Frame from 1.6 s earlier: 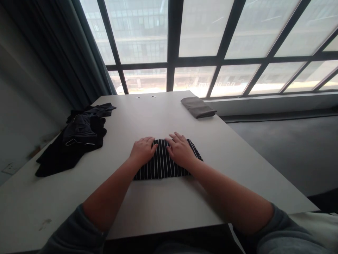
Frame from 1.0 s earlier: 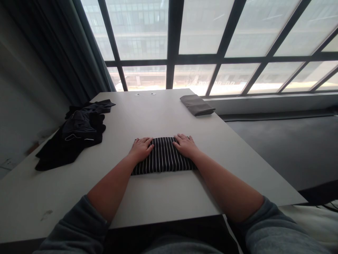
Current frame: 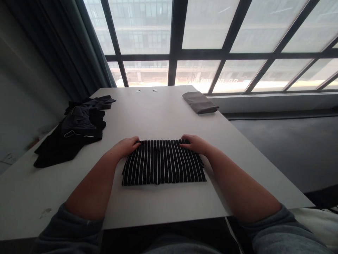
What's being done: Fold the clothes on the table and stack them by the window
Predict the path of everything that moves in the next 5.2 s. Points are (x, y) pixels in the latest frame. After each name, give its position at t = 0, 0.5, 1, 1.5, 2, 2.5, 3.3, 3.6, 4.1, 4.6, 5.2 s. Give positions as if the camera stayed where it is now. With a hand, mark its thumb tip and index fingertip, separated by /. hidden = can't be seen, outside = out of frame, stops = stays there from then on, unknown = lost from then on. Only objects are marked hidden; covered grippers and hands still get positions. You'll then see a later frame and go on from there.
black garment with white stripes: (163, 162) (163, 161) (162, 163) (157, 173) (150, 172) (138, 176) (149, 66) (177, 28) hidden hidden (202, 98)
left hand: (139, 144)/(139, 144) (138, 141)/(138, 143) (142, 144)/(144, 142) (148, 157)/(148, 154) (138, 157)/(139, 154) (132, 155)/(130, 159) (129, 144)/(130, 144) stops
right hand: (181, 145)/(180, 142) (180, 146)/(180, 144) (183, 149)/(179, 142) (182, 148)/(175, 151) (174, 146)/(170, 140) (168, 151)/(157, 149) (157, 47)/(153, 50) (182, 85)/(179, 89) unknown

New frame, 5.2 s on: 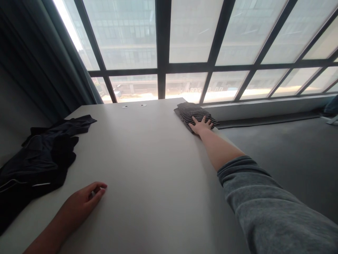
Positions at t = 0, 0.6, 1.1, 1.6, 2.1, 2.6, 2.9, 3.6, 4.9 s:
dark gray polo shirt: (37, 152) (37, 152) (37, 152) (37, 152) (45, 140) (150, 154) (159, 156) (152, 161) (151, 161)
left hand: (104, 189)/(105, 188) (105, 191)/(108, 190) (102, 192)/(107, 189) (46, 185)/(41, 175) (46, 153)/(48, 150) (140, 210)/(146, 194) (127, 210)/(137, 194) (120, 198)/(125, 195) (118, 194)/(113, 192)
right hand: (188, 123)/(195, 118) (168, 143)/(168, 136) (157, 173)/(159, 159) (145, 219)/(142, 196) (144, 218)/(141, 195) (154, 202)/(150, 182) (148, 220)/(140, 190) (152, 200)/(154, 201) (166, 180)/(162, 181)

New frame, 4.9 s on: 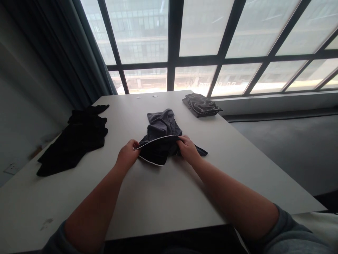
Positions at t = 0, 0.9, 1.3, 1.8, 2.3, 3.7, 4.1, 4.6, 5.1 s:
left hand: (144, 148)/(141, 147) (147, 143)/(145, 148) (154, 150)/(152, 148) (144, 146)/(146, 145) (155, 148)/(152, 146) (157, 155)/(157, 153) (153, 151)/(151, 151) (147, 143)/(145, 145) (151, 145)/(151, 145)
right hand: (176, 139)/(174, 142) (177, 142)/(176, 137) (169, 153)/(163, 149) (171, 151)/(171, 149) (164, 156)/(162, 154) (167, 154)/(162, 152) (175, 143)/(172, 143) stops

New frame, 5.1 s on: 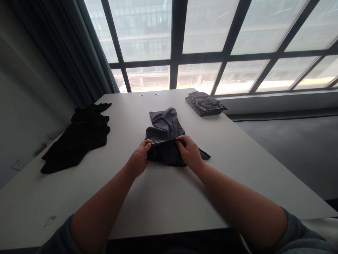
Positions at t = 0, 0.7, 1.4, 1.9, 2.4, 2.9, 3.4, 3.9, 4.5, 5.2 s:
left hand: (153, 144)/(153, 144) (147, 144)/(149, 145) (152, 148)/(148, 139) (150, 148)/(148, 142) (166, 167)/(168, 160) (158, 157)/(160, 156) (157, 154)/(158, 145) (151, 148)/(155, 143) (151, 155)/(156, 149) (142, 141)/(142, 141)
right hand: (178, 141)/(176, 141) (174, 145)/(173, 141) (179, 140)/(178, 141) (178, 140)/(179, 136) (176, 143)/(179, 137) (183, 135)/(183, 133) (166, 169)/(164, 164) (180, 149)/(182, 147) (183, 145)/(177, 144) (181, 140)/(184, 142)

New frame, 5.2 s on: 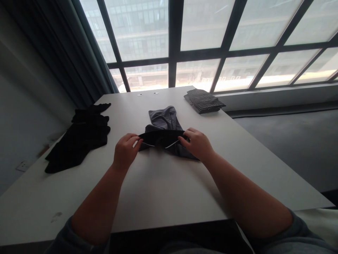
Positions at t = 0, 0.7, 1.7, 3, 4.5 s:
left hand: (141, 139)/(141, 140) (151, 150)/(149, 139) (135, 138)/(137, 136) (149, 147)/(146, 136) (161, 155)/(160, 157)
right hand: (179, 137)/(182, 139) (181, 139)/(178, 139) (184, 136)/(182, 136) (175, 147)/(174, 137) (164, 155)/(164, 159)

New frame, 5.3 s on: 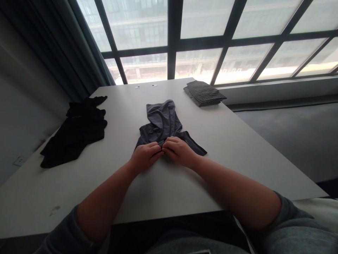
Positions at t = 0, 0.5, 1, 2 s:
left hand: (162, 152)/(158, 156) (152, 144)/(150, 146) (160, 151)/(163, 147) (158, 147)/(157, 150)
right hand: (162, 149)/(164, 152) (169, 144)/(167, 143) (167, 146)/(165, 147) (167, 148)/(173, 149)

